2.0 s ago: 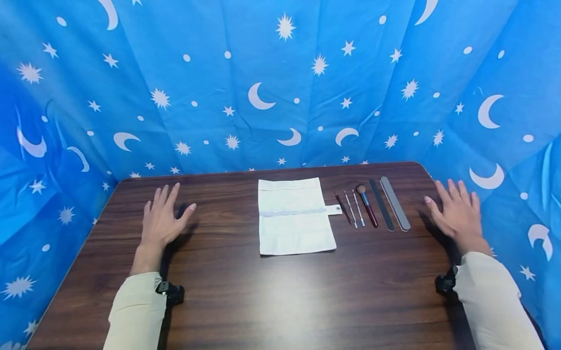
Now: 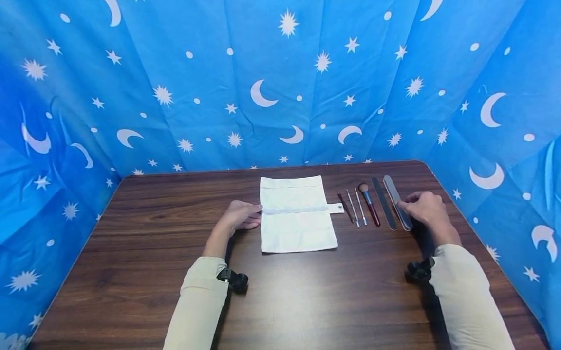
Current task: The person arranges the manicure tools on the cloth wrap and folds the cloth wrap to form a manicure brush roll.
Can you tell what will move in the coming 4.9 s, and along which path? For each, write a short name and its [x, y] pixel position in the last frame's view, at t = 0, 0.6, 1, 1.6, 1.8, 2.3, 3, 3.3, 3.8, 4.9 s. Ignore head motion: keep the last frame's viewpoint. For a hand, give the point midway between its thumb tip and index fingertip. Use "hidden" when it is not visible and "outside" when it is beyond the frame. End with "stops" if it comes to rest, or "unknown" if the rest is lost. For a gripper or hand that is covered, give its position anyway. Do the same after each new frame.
gray nail file: [398, 202] [398, 203] [398, 203] [399, 198] [397, 195] [392, 186] [371, 177] [352, 176] [326, 177] [295, 177]
right hand: [406, 202] [404, 206] [404, 205] [404, 198] [403, 197] [396, 186] [373, 175] [355, 173] [331, 174] [300, 176]

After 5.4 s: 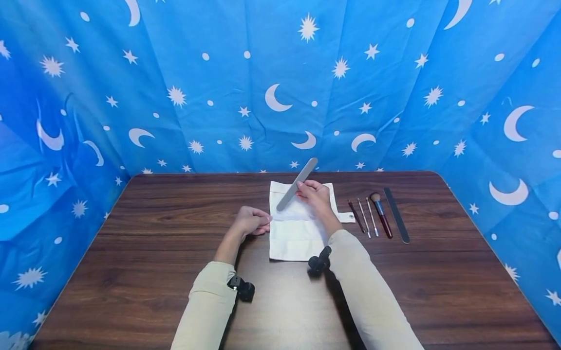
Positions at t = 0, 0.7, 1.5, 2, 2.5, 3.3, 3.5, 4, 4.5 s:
gray nail file: [297, 184] [291, 191] [285, 198] [282, 203] [282, 205] [282, 205] [282, 205] [281, 211] [280, 211]
right hand: [303, 183] [296, 190] [290, 196] [288, 202] [287, 199] [289, 186] [291, 186] [289, 193] [289, 193]

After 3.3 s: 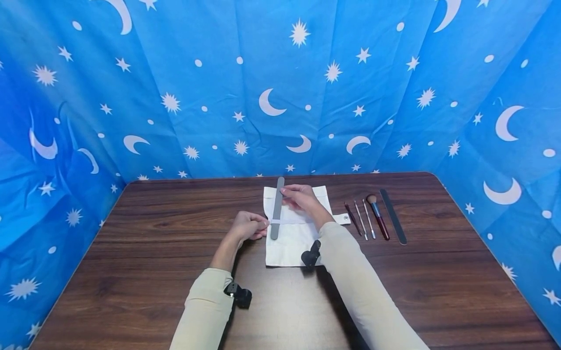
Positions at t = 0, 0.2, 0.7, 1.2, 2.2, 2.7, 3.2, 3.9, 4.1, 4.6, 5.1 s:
gray nail file: [278, 208] [278, 208] [277, 214] [276, 214] [277, 212] [276, 217] [276, 220] stops
left hand: [273, 224] [273, 224] [273, 224] [273, 223] [273, 221] [273, 222] [274, 222] [274, 223] [273, 225] [273, 225] [282, 217]
right hand: [286, 189] [287, 190] [285, 196] [285, 196] [283, 193] [281, 202] [281, 208] [298, 202] [321, 198] [389, 192] [398, 207]

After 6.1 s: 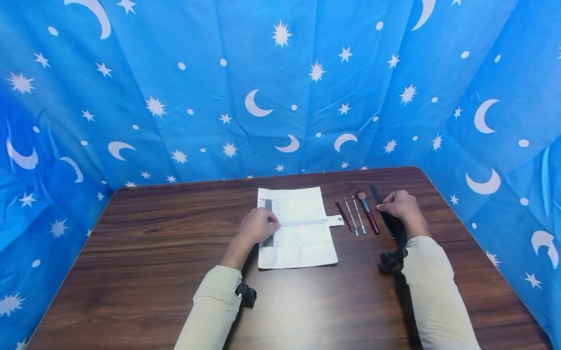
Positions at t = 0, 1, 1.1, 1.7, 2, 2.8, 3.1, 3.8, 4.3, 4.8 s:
black nail file: [383, 211] [383, 211] [383, 211] [385, 211] [383, 208] [361, 183] [341, 179] [298, 193] [294, 195] [291, 195]
right hand: [385, 207] [385, 206] [385, 206] [385, 204] [384, 200] [363, 176] [344, 172] [305, 184] [302, 187] [299, 189]

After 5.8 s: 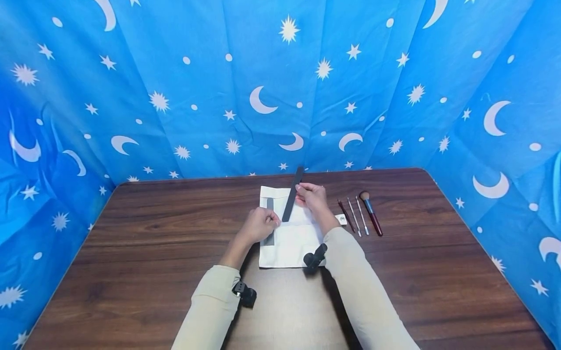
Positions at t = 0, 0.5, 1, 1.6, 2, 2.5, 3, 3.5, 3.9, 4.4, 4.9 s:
black nail file: [293, 195] [289, 201] [286, 207] [286, 216] [286, 221] stops
right hand: [301, 185] [295, 192] [292, 199] [291, 208] [293, 215] [294, 218] [288, 210] [289, 200] [291, 201] [291, 203] [297, 200]

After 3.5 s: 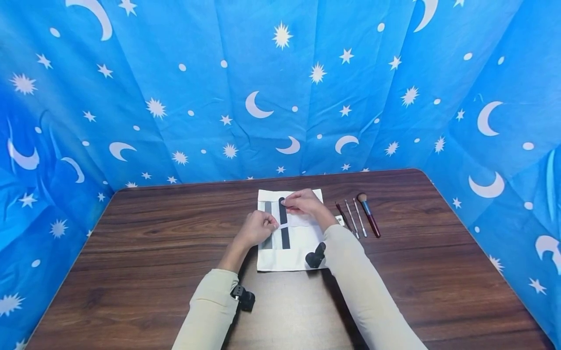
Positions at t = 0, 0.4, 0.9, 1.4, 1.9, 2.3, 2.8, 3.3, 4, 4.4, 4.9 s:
left hand: [281, 226] [281, 226] [281, 226] [286, 224] [295, 226] stops
right hand: [287, 203] [288, 204] [288, 206] [294, 203] [296, 201] [296, 201] [299, 200] [342, 187] [371, 199] [369, 206] [372, 206]

